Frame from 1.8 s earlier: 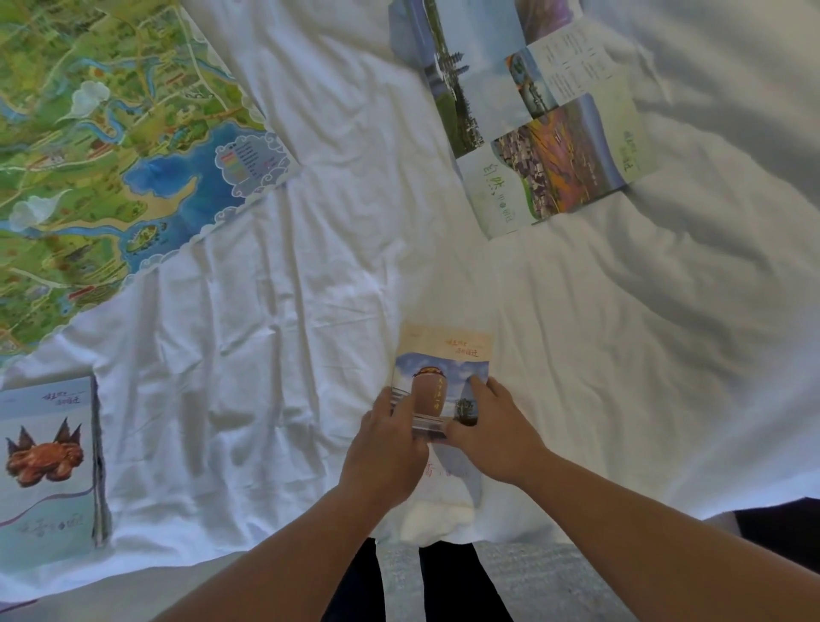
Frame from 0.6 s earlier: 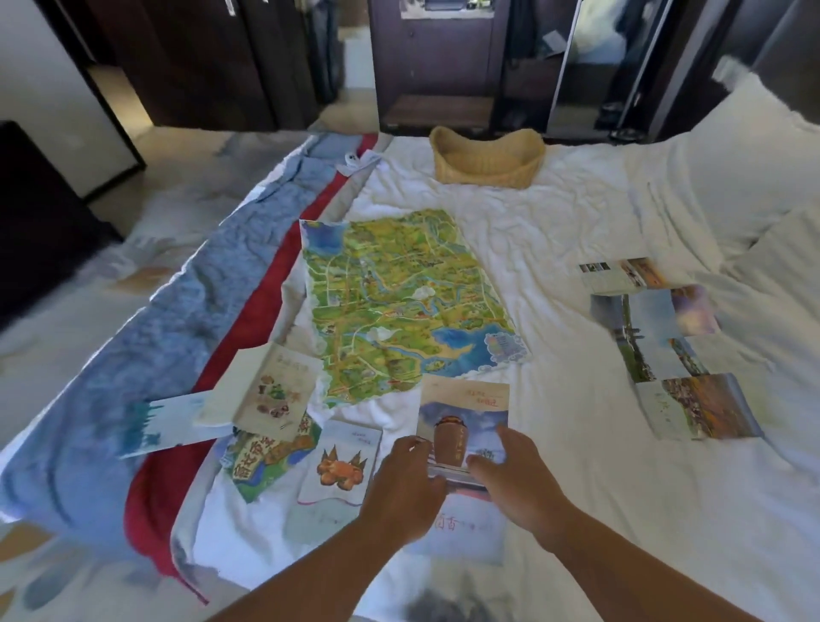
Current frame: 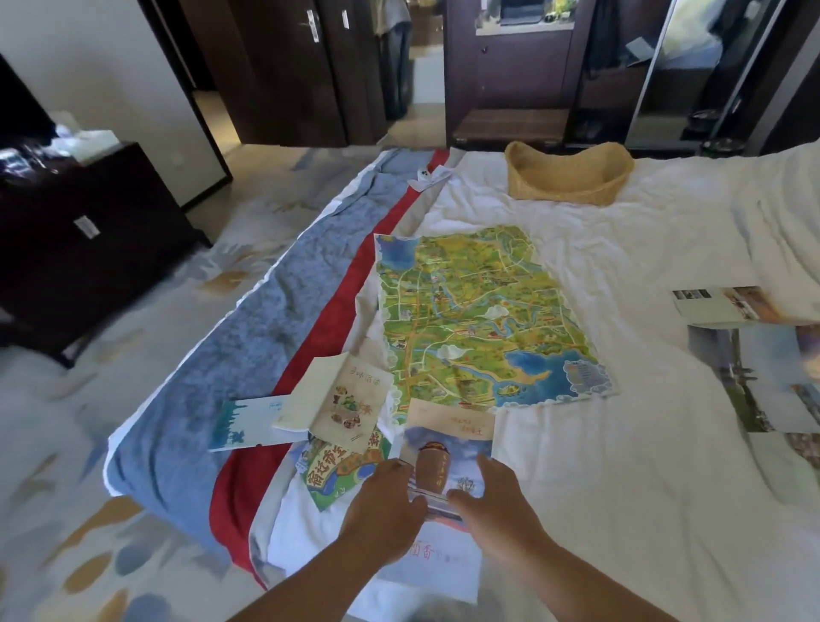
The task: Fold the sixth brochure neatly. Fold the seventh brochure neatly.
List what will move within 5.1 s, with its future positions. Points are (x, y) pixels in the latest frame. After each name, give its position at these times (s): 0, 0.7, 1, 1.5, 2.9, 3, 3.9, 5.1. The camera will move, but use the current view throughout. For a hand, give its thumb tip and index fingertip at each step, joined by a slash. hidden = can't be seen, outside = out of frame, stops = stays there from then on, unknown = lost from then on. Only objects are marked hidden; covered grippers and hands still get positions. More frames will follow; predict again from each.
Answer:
brochure with drum-shaped building cover: (439, 494) (405, 502) (405, 500) (406, 501) (407, 503) (408, 505) (417, 474) (417, 474)
left hand: (416, 488)/(415, 466) (397, 499)/(393, 486) (396, 488)/(392, 488) (395, 520)/(406, 464) outside/(374, 592) (377, 572)/(387, 545) (433, 535)/(447, 506) (653, 493)/(646, 463)
right hand: (446, 488)/(460, 465) (403, 489)/(420, 468) (406, 497)/(428, 470) (407, 507)/(425, 469) (412, 511)/(428, 460) (411, 514)/(426, 461) (494, 522)/(513, 477) outside

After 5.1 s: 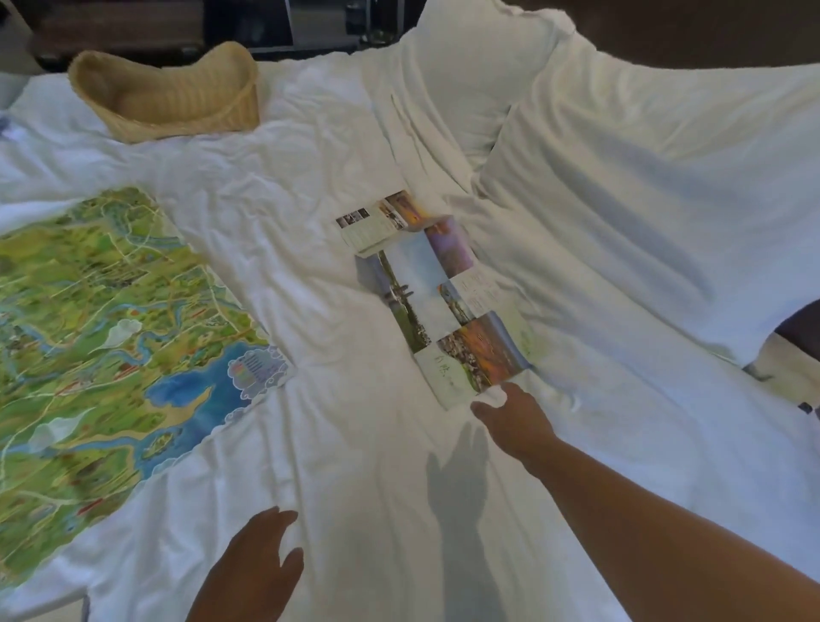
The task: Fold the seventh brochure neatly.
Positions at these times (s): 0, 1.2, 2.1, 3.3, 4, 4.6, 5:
pale green landscape photo brochure: (429, 292) (430, 306) (482, 459) (484, 453) (427, 451) (404, 457) (410, 454)
left hand: (304, 530)/(298, 486) (363, 486)/(352, 449) (300, 585)/(292, 528) (471, 400)/(462, 388) (396, 421)/(398, 394) (364, 447)/(357, 465) (394, 464)/(386, 477)
right hand: (472, 399)/(495, 378) (503, 316)/(502, 318) (528, 432)/(524, 431) (602, 458)/(586, 442) (502, 451)/(489, 428) (478, 485)/(452, 464) (465, 475)/(460, 488)

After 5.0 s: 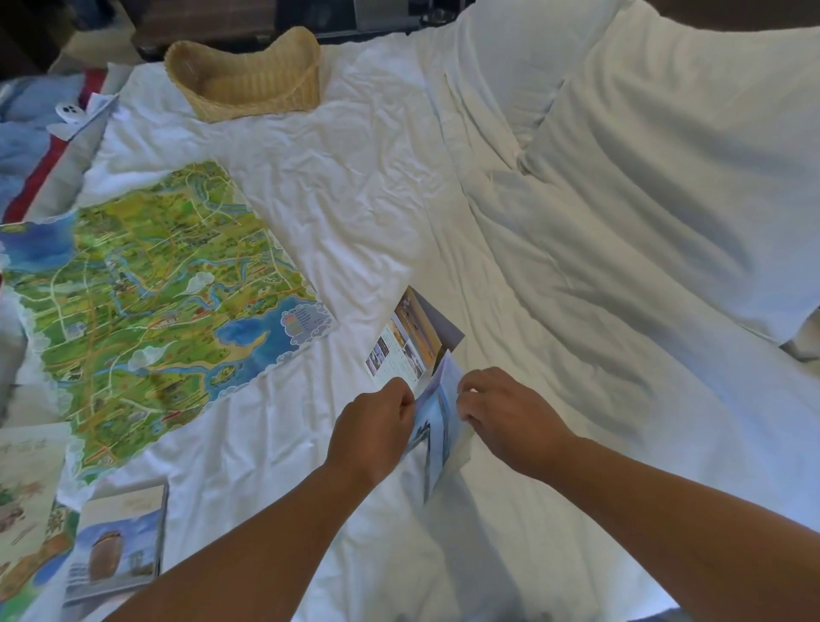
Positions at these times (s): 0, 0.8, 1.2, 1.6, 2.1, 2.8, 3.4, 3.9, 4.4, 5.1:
pale green landscape photo brochure: (425, 391) (426, 378) (434, 382) (438, 389) (446, 394) (451, 402) (437, 427) (436, 429) (366, 463) (111, 508)
left hand: (408, 392)/(401, 403) (430, 419)/(427, 423) (435, 431)/(421, 445) (416, 435)/(410, 450) (428, 431)/(420, 439) (426, 435)/(422, 439) (403, 414)/(398, 421) (405, 411)/(396, 418) (320, 452)/(324, 448) (49, 487)/(49, 499)
right hand: (470, 408)/(466, 420) (440, 411)/(433, 409) (446, 419)/(439, 418) (470, 410)/(459, 391) (471, 410)/(466, 382) (490, 368)/(491, 374) (476, 387)/(460, 391) (463, 429)/(456, 429) (417, 400)/(420, 416) (178, 390)/(177, 388)

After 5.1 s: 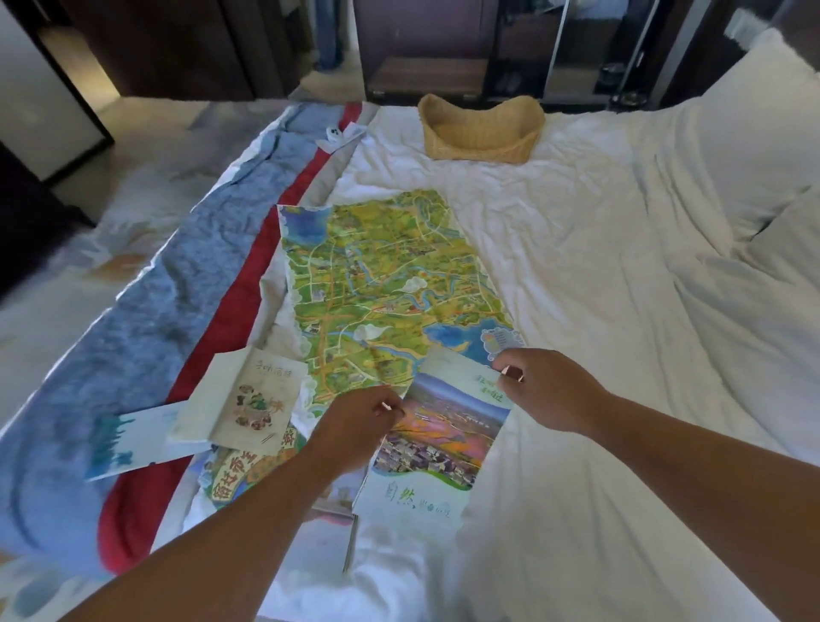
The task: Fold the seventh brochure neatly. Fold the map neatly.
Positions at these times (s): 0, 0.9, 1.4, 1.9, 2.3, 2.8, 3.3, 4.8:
pale green landscape photo brochure: (438, 442) (320, 443) (306, 489) (326, 496) stops
left hand: (400, 410)/(403, 419) (279, 425)/(278, 430) (286, 462)/(281, 473) (301, 474)/(297, 480) (299, 484)/(310, 449) (288, 584)/(316, 535) (296, 529)/(314, 484) (236, 465)/(242, 445)
right hand: (504, 370)/(492, 368) (380, 370)/(374, 361) (350, 463)/(361, 440) (337, 501)/(353, 453) (338, 501)/(349, 455) (342, 505)/(351, 457) (325, 517)/(339, 469) (302, 472)/(307, 445)

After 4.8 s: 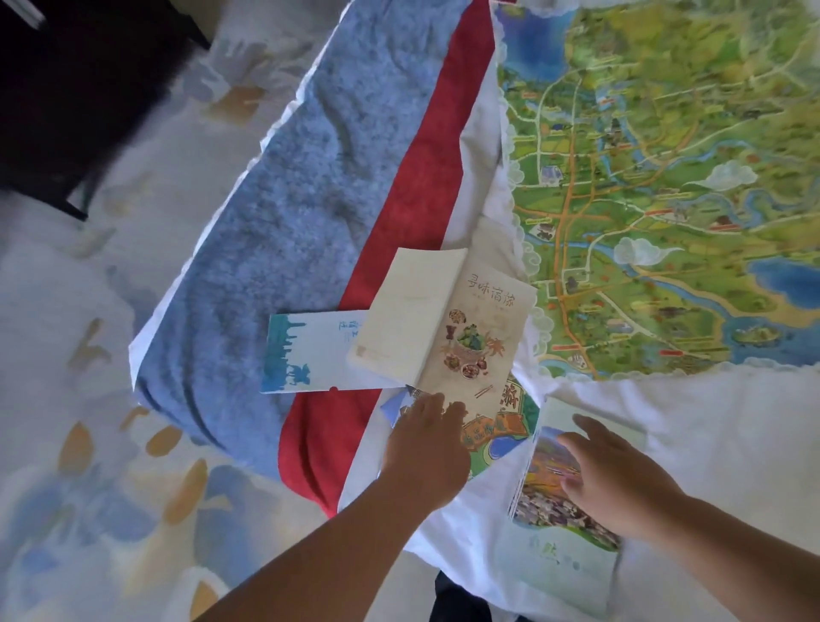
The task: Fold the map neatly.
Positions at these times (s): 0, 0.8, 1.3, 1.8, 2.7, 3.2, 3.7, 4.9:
large green illustrated map: (673, 180) (673, 180) (678, 185) (672, 180) (730, 338) hidden hidden (754, 364)
left hand: (458, 433)/(458, 400) (460, 434)/(464, 406) (464, 450)/(483, 433) (493, 449)/(513, 431) (668, 487)/(684, 462) unknown
right hand: (557, 468)/(550, 420) (585, 373)/(598, 374) (617, 355)/(612, 354) (646, 346)/(643, 345) outside unknown

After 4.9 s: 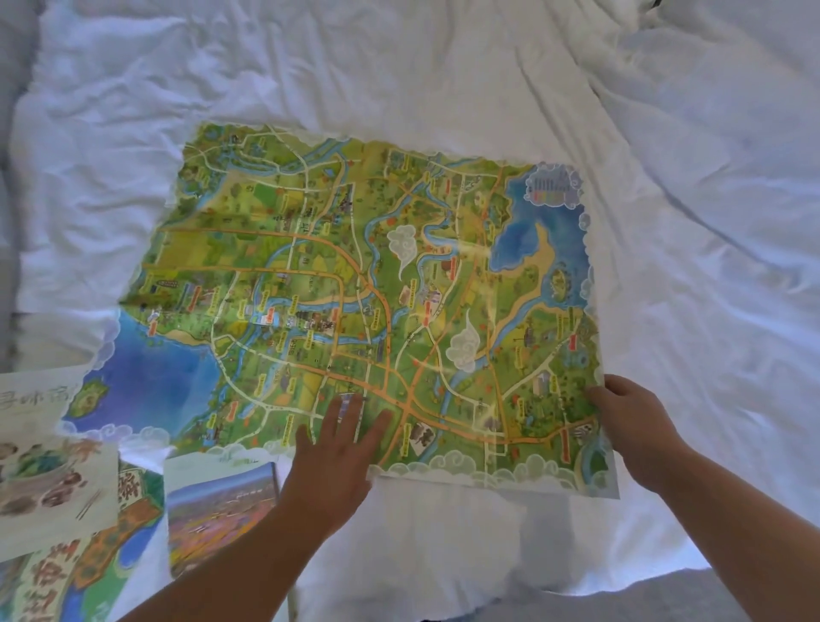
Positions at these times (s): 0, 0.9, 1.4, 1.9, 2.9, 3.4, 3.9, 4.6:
large green illustrated map: (365, 308) (363, 300) (356, 306) (348, 320) (375, 328) (345, 324) (361, 316) (356, 314)
left hand: (359, 503)/(377, 423) (319, 489)/(339, 425) (319, 476)/(336, 409) (301, 493)/(327, 423) (150, 391)/(139, 349) (169, 342)/(136, 307) (203, 307)/(150, 294) (96, 294)/(110, 263)
right hand: (591, 387)/(573, 386) (607, 390)/(591, 394) (607, 406)/(594, 406) (596, 384)/(590, 393) unknown

